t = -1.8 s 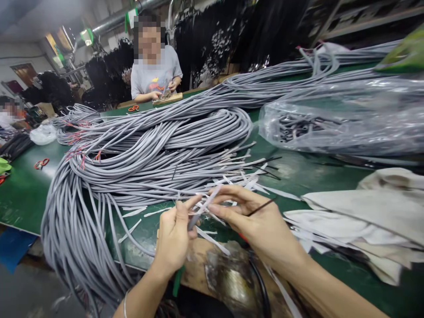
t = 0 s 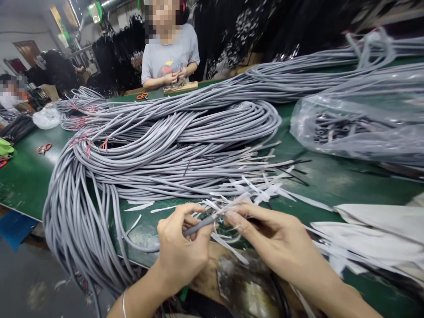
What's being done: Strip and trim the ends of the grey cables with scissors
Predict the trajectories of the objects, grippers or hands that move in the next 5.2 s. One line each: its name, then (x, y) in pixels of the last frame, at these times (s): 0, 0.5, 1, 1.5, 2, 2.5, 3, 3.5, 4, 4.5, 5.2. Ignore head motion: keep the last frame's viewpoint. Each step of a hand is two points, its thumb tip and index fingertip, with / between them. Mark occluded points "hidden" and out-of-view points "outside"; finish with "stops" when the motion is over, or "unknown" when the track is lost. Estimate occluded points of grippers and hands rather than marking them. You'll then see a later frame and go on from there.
grey cable: (197, 227) (203, 229) (198, 226) (196, 248) (191, 223) (181, 219) (198, 218) (200, 233) (188, 225) (193, 225) (194, 240)
thin black pick tool: hidden hidden hidden hidden (246, 208) (273, 210) (260, 208) (250, 206) (277, 206) (250, 223) (268, 225)
left hand: (205, 222)/(208, 213) (206, 224)/(227, 235) (202, 222)/(211, 234) (220, 244)/(204, 258) (212, 225)/(191, 207) (166, 187)/(178, 201) (217, 218)/(219, 216) (220, 226)/(226, 235) (203, 214)/(210, 219) (188, 199)/(189, 209) (195, 203)/(196, 210)
right hand: (223, 211)/(222, 227) (220, 208)/(230, 228) (227, 213)/(234, 227) (306, 171)/(284, 198) (199, 213)/(206, 193) (220, 210)/(229, 193) (213, 210)/(211, 205) (231, 186)/(229, 202) (239, 193)/(233, 197) (221, 210)/(229, 227) (224, 204)/(222, 207)

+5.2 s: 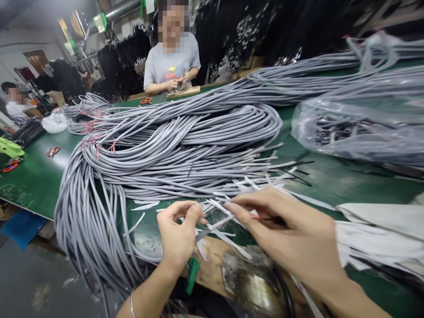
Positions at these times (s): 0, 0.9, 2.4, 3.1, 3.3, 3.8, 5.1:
grey cable: (201, 235) (209, 236) (196, 238) (203, 215) (207, 222) (195, 220) (208, 224)
thin black pick tool: (270, 219) (240, 221) hidden hidden hidden hidden hidden
left hand: (201, 200)/(201, 207) (200, 209)/(206, 224) (174, 198)/(170, 206) (213, 214)/(202, 210) (216, 219)/(201, 205) (202, 198)/(205, 217) (218, 226)/(210, 228)
right hand: (228, 201)/(227, 204) (223, 206)/(220, 216) (218, 219)/(209, 222) (208, 216)/(213, 216) (208, 222)/(196, 217) (209, 212)/(211, 224) (249, 191)/(251, 200)

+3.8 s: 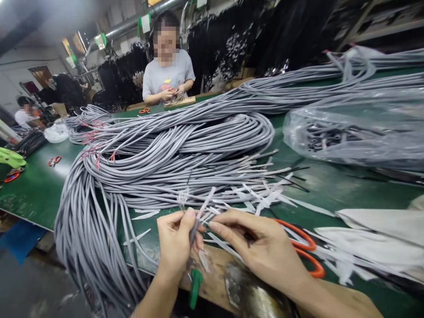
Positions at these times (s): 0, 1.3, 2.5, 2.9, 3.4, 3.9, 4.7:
grey cable: (195, 230) (208, 234) (209, 226) (215, 231) (205, 237) (224, 231) (207, 230)
left hand: (200, 208)/(204, 226) (217, 236)/(210, 239) (200, 228)/(212, 232) (204, 232)/(216, 243) (218, 226)/(230, 216) (222, 223)/(231, 230) (203, 207)/(208, 226)
right hand: (208, 222)/(211, 234) (245, 200)/(248, 209) (238, 217)/(238, 223) (226, 219)/(234, 235) (229, 230)/(235, 242) (233, 235)/(240, 245) (218, 238)/(223, 251)

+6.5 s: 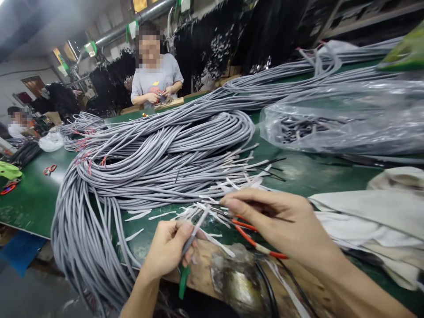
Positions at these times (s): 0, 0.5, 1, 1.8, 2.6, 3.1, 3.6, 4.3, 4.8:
grey cable: (189, 241) (185, 241) (214, 223) (208, 222) (213, 228) (213, 232) (206, 224) (202, 218) (192, 232)
orange-handled scissors: (247, 233) (247, 233) (247, 233) (247, 233) (247, 233) (247, 233) (247, 233) (255, 225) (266, 247)
thin black pick tool: hidden (269, 223) (279, 232) (284, 225) (267, 228) (279, 229) (277, 249) hidden hidden
left hand: (198, 219)/(210, 243) (171, 218)/(177, 236) (232, 219)/(233, 203) (217, 213)/(223, 236) (225, 228)/(230, 236) (227, 225)/(229, 240) (204, 222)/(217, 223) (199, 224)/(210, 207) (196, 229)/(209, 241)
right hand: (212, 203)/(210, 204) (227, 198)/(229, 208) (226, 205)/(224, 214) (226, 202)/(233, 222) (221, 208)/(230, 225) (224, 204)/(232, 218) (229, 208)/(226, 222) (267, 228)/(254, 223) (250, 240)/(248, 230)

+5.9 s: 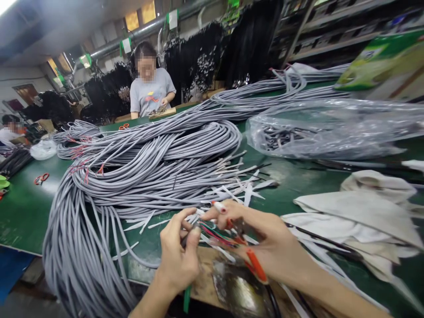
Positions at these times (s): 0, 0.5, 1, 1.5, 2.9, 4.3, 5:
grey cable: (189, 230) (185, 219) (183, 231) (187, 239) (181, 234) hidden hidden
orange-handled scissors: (242, 243) (215, 217) (216, 215) (222, 219) (219, 240) (280, 192) (280, 192)
left hand: (196, 227)/(198, 211) (186, 216)/(190, 209) (187, 214)/(191, 219) (195, 217)/(188, 222) (189, 226)/(175, 236) outside (134, 228)/(138, 227)
right hand: (209, 230)/(225, 233) (185, 219)/(205, 216) (188, 221)/(207, 218) (190, 218)/(210, 217) (203, 224)/(222, 244) (332, 199)/(333, 203) unknown

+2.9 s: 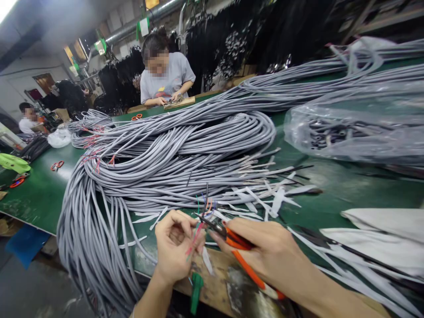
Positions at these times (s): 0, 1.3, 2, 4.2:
orange-handled scissors: (240, 246) (295, 217) stops
left hand: (206, 228)/(187, 236) outside/(192, 317) (142, 221)/(146, 220) (151, 201)/(153, 197)
right hand: (220, 226)/(241, 251) (405, 214)/(404, 218) unknown

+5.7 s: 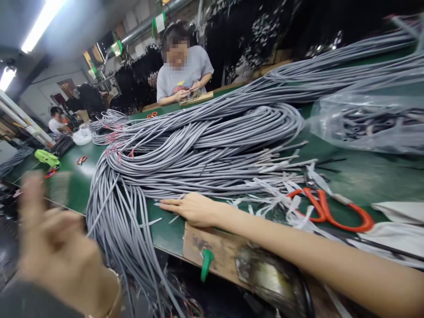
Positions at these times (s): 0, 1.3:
grey cable: (166, 204) (203, 212)
right hand: (187, 211)/(161, 209) (234, 200)/(229, 206)

